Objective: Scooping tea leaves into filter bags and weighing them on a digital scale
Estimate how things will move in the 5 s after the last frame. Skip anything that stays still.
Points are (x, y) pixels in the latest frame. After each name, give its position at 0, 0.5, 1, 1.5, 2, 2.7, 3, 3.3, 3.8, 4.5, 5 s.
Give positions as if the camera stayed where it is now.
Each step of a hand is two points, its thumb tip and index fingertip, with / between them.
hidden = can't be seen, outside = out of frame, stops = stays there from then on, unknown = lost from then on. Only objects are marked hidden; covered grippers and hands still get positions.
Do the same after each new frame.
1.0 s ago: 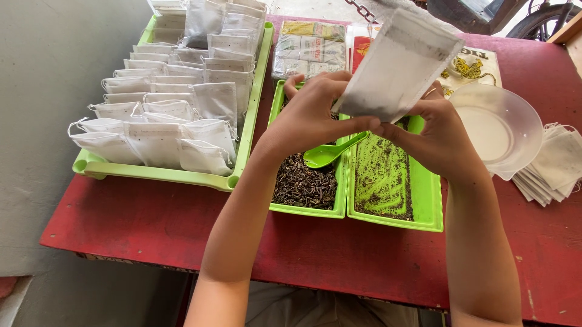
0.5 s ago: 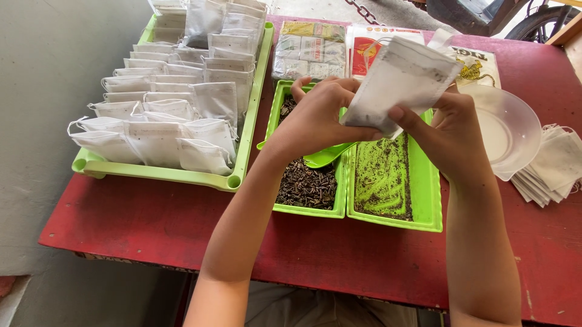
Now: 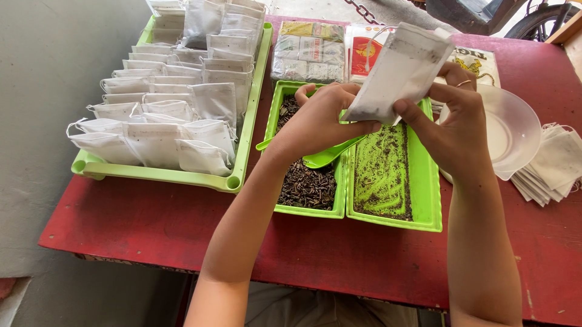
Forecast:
white drawstring filter bag: (400, 74) (403, 77) (396, 81) (400, 75) (421, 87) (409, 96) (412, 83) (417, 76) (398, 68) (402, 100) (390, 111)
left hand: (383, 126)/(369, 136) (391, 131)/(369, 133) (386, 128)/(370, 132) (382, 125)/(369, 127) (382, 130)/(381, 130) (384, 130)/(374, 125) (386, 118)/(368, 132) (384, 119)/(380, 126) (380, 106)/(365, 124) (388, 117)/(367, 118) (388, 108)/(379, 110)
right hand: (394, 102)/(399, 89) (396, 100)/(399, 87) (390, 113)/(399, 95) (411, 97)/(411, 77) (392, 110)/(396, 93) (389, 109)/(392, 98) (395, 105)/(398, 97) (399, 106)/(401, 88) (390, 119)/(393, 101) (401, 106)/(414, 100) (396, 108)/(396, 91)

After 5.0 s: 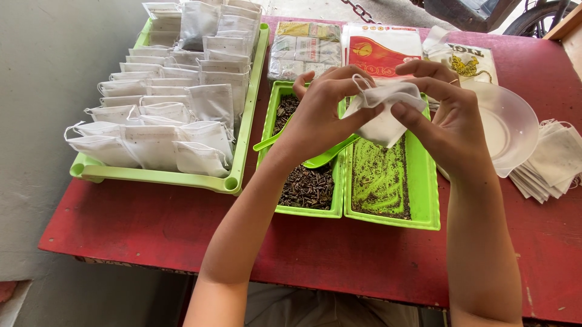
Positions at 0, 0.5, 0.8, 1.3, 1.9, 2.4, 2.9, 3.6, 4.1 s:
white drawstring filter bag: (386, 109) (381, 116) (378, 121) (380, 119) (380, 118) (376, 110) (333, 99) (330, 100) (324, 100)
green plastic spoon: (328, 154) (328, 154) (328, 154) (328, 154) (328, 154) (328, 154) (326, 151) (331, 133) (328, 156)
left hand: (383, 107)/(374, 108) (376, 98)/(371, 93) (384, 110)/(377, 84) (379, 103)/(370, 100) (385, 127)/(380, 84) (365, 147)/(357, 135) (312, 132)/(303, 120) (313, 133)/(299, 121) (305, 130)/(293, 118)
right hand: (391, 106)/(391, 89) (423, 90)/(394, 81) (396, 104)/(395, 96) (393, 106)/(410, 96) (399, 104)/(410, 93) (407, 97)/(405, 84) (361, 123)/(360, 130) (343, 134)/(351, 139) (341, 145)/(348, 147)

